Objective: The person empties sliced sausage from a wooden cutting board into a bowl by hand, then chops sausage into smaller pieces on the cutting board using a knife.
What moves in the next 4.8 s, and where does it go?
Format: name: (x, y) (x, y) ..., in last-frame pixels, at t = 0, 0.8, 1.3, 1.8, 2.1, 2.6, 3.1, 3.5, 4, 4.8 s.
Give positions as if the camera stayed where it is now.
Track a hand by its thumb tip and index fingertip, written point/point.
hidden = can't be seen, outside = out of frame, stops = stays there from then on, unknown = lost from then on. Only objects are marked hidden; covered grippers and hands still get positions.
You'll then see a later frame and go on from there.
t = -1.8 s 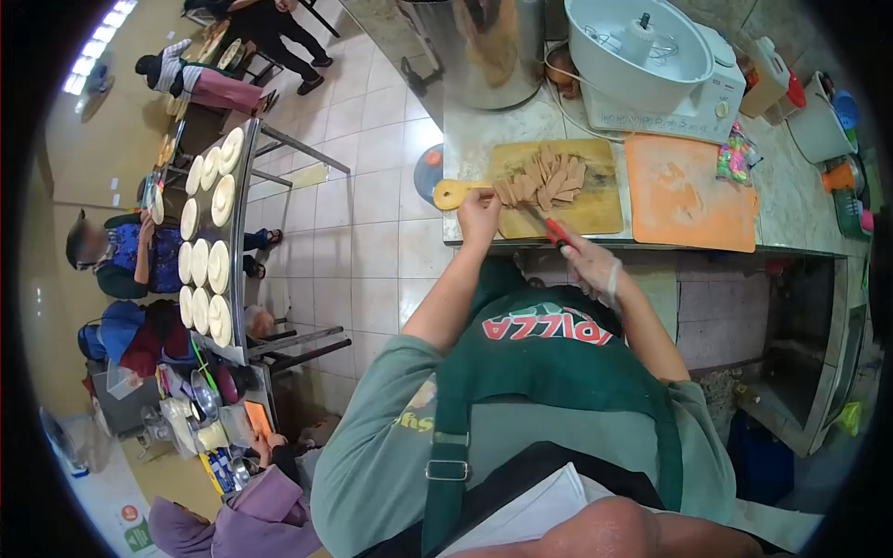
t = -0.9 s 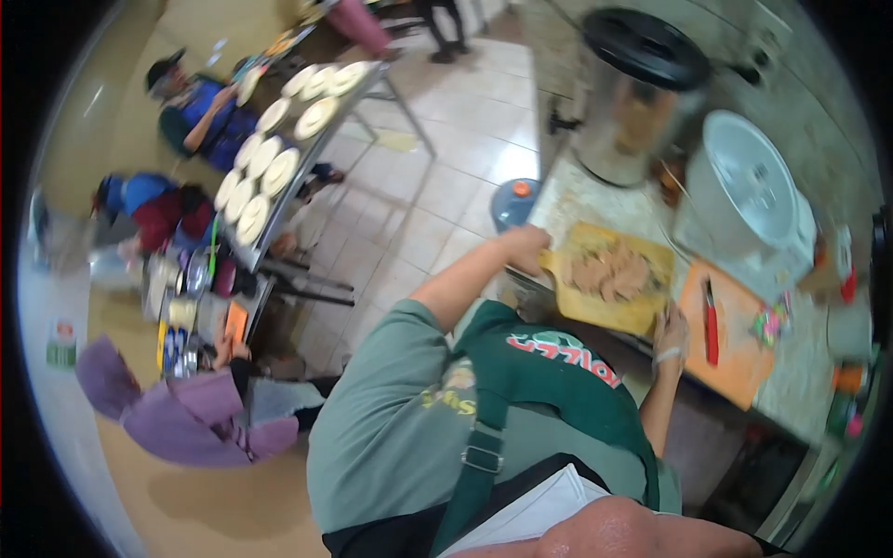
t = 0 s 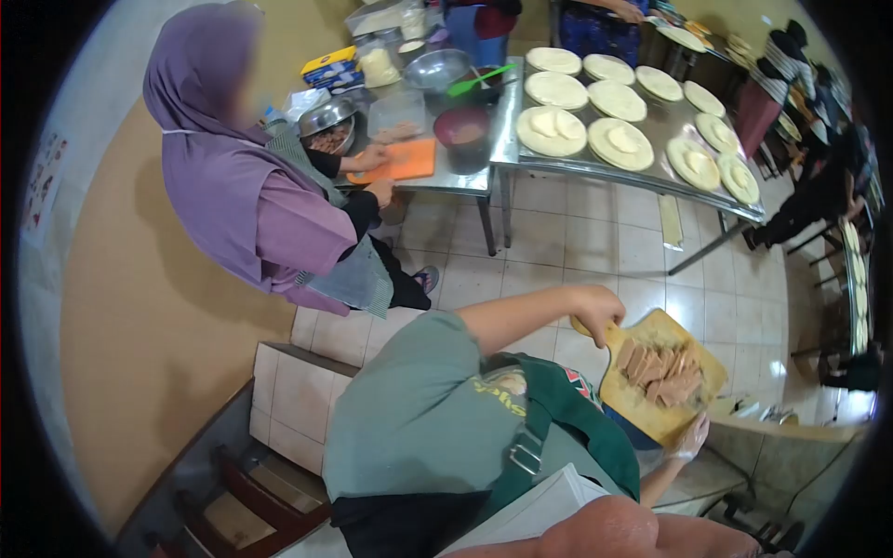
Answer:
wooden cutting board: (661, 377) (543, 144) (451, 102) (404, 94) (401, 95) (421, 96) (526, 82) (663, 182) (720, 412) (653, 547)
pile of sliced sausage: (660, 372) (528, 165) (442, 120) (394, 118) (387, 118) (395, 123) stops
left hand: (595, 349)/(609, 328) (531, 215)/(530, 214) (471, 138)/(469, 141) (422, 116)/(422, 120) (416, 115)/(418, 121) (431, 123)/(433, 130) (502, 120)/(505, 121) (613, 199)/(615, 202) (669, 264)/(655, 280) (532, 294)/(525, 291)
right hand: (690, 415)/(701, 412) (576, 113)/(571, 110) (476, 112)/(461, 93) (393, 119)/(383, 115) (383, 120)/(375, 120) (406, 78)/(401, 81) (573, 74)/(573, 76) (686, 206)/(673, 204) (717, 446)/(713, 437) (688, 509)/(689, 504)

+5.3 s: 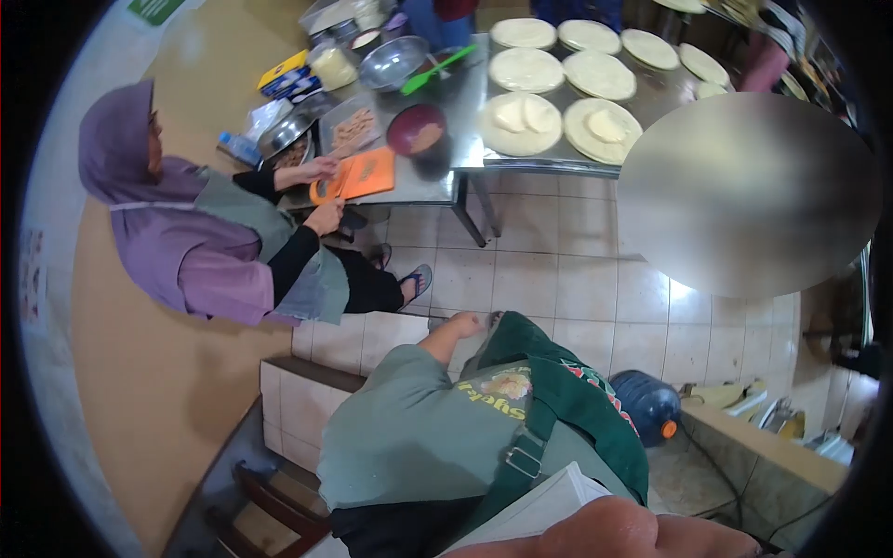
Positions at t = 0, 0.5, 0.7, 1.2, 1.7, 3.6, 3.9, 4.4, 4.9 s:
handful of sausage pieces: hidden hidden hidden hidden hidden (300, 181) (288, 170) (296, 157) (308, 110)
left hand: (481, 327)/(476, 324) (410, 372)/(409, 372) (402, 382)/(404, 386) (399, 335)/(400, 340) (429, 342)/(424, 348) (336, 221)/(338, 221) (340, 211)/(342, 214) (367, 250)/(378, 254) (414, 311)/(423, 311)
right hand: (726, 492)/(734, 488) (589, 213)/(593, 192) (463, 185)/(455, 161) (341, 103)/(336, 94) (382, 88)/(377, 88) (307, 172)/(302, 172) (291, 170)/(289, 172) (287, 159)/(284, 162) (302, 113)/(299, 115)

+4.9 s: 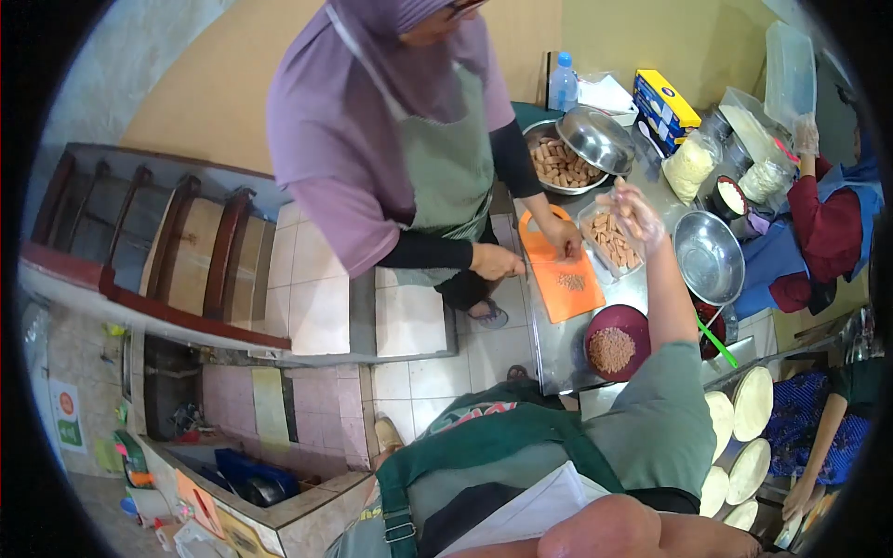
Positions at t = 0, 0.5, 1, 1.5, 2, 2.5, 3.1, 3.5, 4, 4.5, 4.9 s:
handful of sausage pieces: (627, 206) (402, 438) (338, 486) (339, 471) (358, 506) (341, 520) (294, 432) (258, 417) (254, 499) (240, 499) (241, 538)
single sausage piece: hidden hidden hidden hidden hidden (364, 547) (338, 504) (338, 544) outside outside outside
left hand: (426, 396)/(431, 397) (364, 476)/(371, 468) (334, 498)/(338, 491) (334, 486)/(340, 477) (351, 507)/(350, 492) (357, 550)/(356, 547) (332, 511)/(333, 509) (338, 547)/(335, 546) outside outside outside
right hand: (620, 198)/(617, 191) (395, 444)/(394, 445) (319, 503)/(318, 500) (316, 483)/(313, 480) (338, 517)/(335, 515) (336, 536)/(329, 536) (286, 448)/(277, 449) (248, 433)/(240, 435) (249, 516)/(251, 518) (239, 516)/(239, 518) (241, 540)/(242, 545)

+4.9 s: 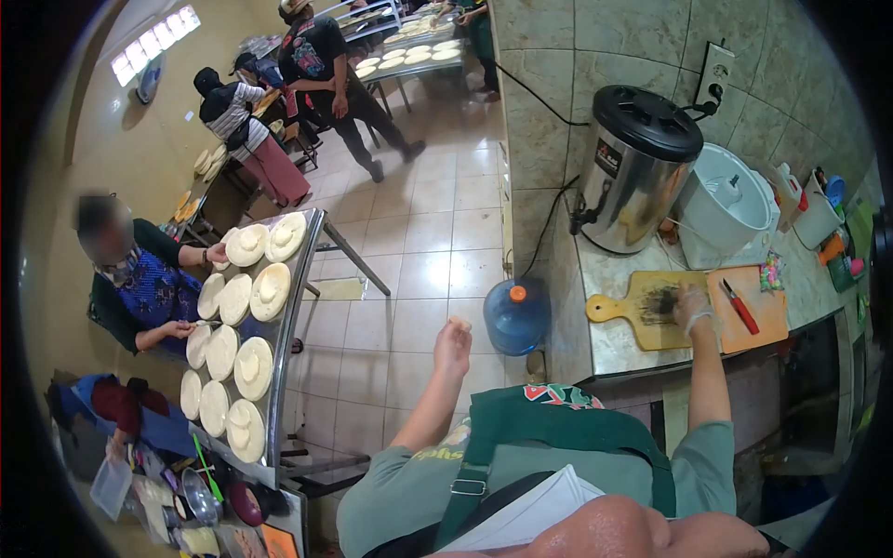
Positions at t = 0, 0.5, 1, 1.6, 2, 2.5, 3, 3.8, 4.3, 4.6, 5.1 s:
red-handled knife: (739, 307) (739, 307) (727, 300) (684, 321) (659, 323) (658, 323) (669, 332) (649, 322) (668, 340) (660, 328) (652, 326)
single sausage piece: (460, 324) (604, 329) (638, 308) (634, 313) stops
left hand: (457, 322)/(459, 322) (606, 330)/(597, 325) (643, 313)/(633, 306) (637, 316)/(629, 317) stops
right hand: (679, 307)/(680, 294) (680, 303)/(680, 288) (736, 315)/(735, 298) (687, 339)/(686, 307) (665, 345)/(663, 315) (662, 341)/(658, 313) (676, 357)/(672, 329) (657, 343)/(652, 315) (678, 364)/(673, 336) (666, 353)/(662, 324) (659, 350)/(655, 319)

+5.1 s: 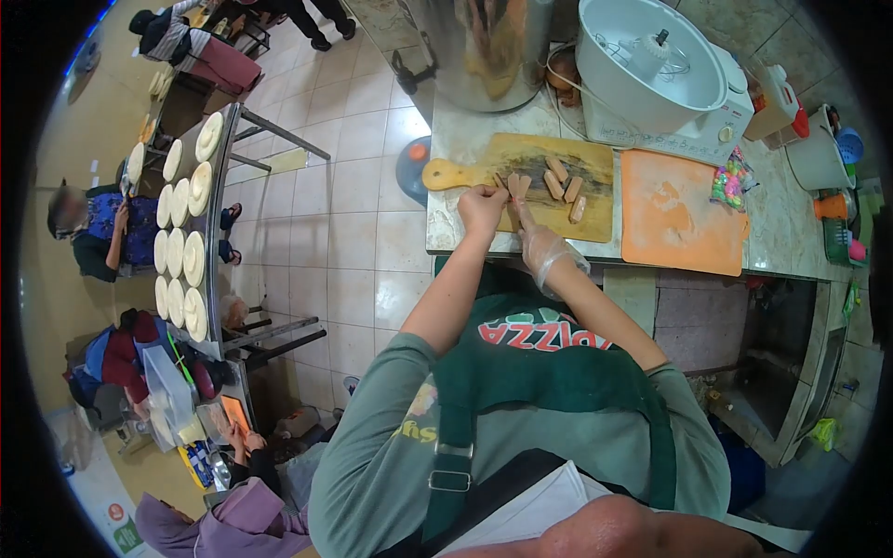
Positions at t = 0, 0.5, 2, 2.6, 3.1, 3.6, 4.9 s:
red-handled knife: (513, 204) (511, 203) (577, 236) (571, 233) (542, 205) (526, 209) (522, 206)
left hand: (503, 192)/(498, 195) (504, 194)/(499, 197) (512, 189)/(508, 178) (509, 181)/(509, 167) (498, 200)/(500, 192) (501, 190)/(491, 184) (501, 189)/(496, 195)
right hand: (523, 234)/(521, 195) (521, 228)/(519, 193) (589, 269)/(593, 234) (577, 263)/(581, 228) (545, 231)/(544, 201) (533, 239)/(533, 202) (533, 242)/(531, 203)

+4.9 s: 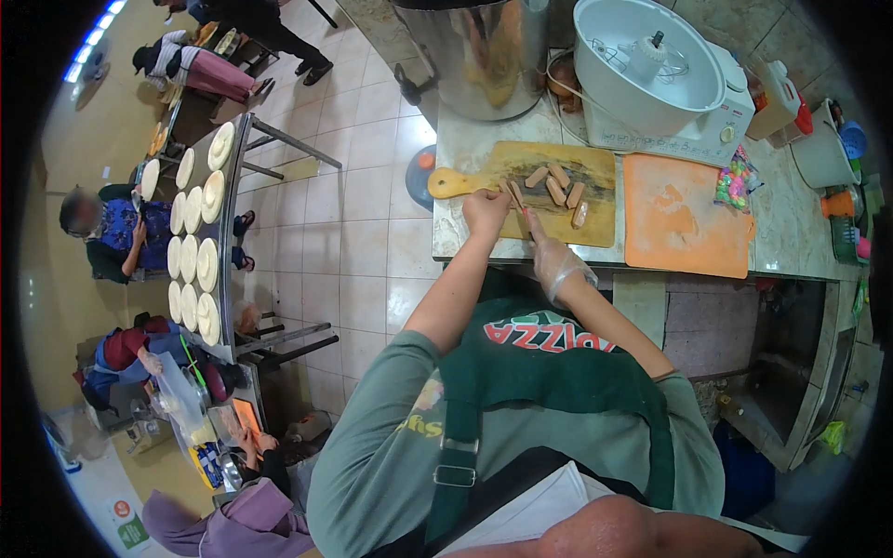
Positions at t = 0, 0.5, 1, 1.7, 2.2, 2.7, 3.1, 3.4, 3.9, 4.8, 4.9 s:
red-handled knife: (525, 212) (525, 220) (525, 217) (529, 230) (555, 233) (526, 228) (526, 208) (520, 209) (534, 234) (532, 232) (528, 229)
left hand: (505, 196)/(500, 202) (506, 198)/(501, 202) (504, 197)/(499, 202) (505, 201)/(500, 201) (511, 184)/(504, 180) (525, 167)/(516, 161) (507, 199)/(498, 199) stops
right hand: (536, 248)/(534, 210) (539, 256)/(533, 219) (538, 254)/(533, 217) (541, 263)/(536, 227) (564, 262)/(561, 233) (538, 258)/(532, 224) (535, 238)/(535, 204) (529, 237)/(526, 203) (543, 263)/(540, 228) stops

